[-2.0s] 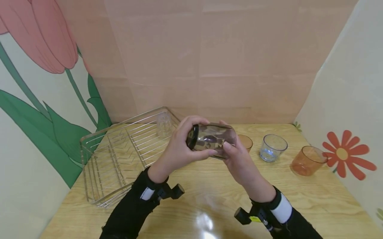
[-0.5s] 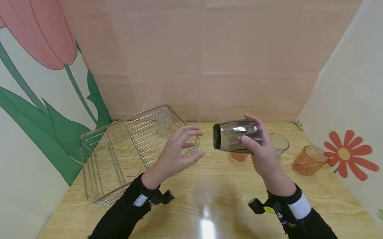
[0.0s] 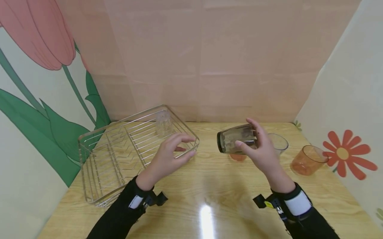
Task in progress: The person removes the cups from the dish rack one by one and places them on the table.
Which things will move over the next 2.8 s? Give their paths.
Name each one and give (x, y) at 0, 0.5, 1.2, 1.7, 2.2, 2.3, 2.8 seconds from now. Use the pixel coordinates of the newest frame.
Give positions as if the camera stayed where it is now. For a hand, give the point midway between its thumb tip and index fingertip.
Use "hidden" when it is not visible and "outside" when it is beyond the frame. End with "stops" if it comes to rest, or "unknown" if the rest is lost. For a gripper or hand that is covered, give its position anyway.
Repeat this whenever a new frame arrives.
dark smoky glass tumbler: (238, 140) (234, 145) (224, 157) (221, 163) stops
left hand: (205, 147) (204, 148) (204, 151) (205, 152) (204, 152) (204, 151) (191, 127)
right hand: (251, 129) (245, 136) (233, 150) (228, 157) (226, 159) (226, 159) (221, 163)

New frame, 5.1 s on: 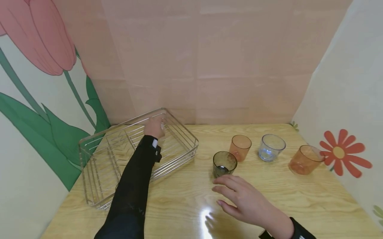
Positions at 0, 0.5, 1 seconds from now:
clear faceted glass tumbler: (161, 125) (159, 122) (158, 116)
left hand: (174, 125) (169, 125) (169, 116)
right hand: (224, 195) (223, 194) (224, 185)

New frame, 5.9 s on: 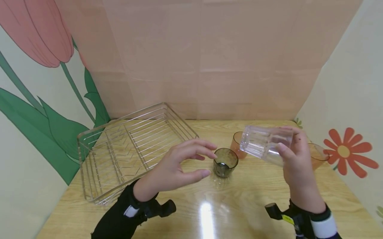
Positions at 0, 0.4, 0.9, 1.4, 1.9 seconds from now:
clear faceted glass tumbler: (266, 144) (265, 145) (263, 149) (263, 157) (264, 161)
right hand: (288, 134) (282, 137) (278, 139) (274, 146) (271, 152)

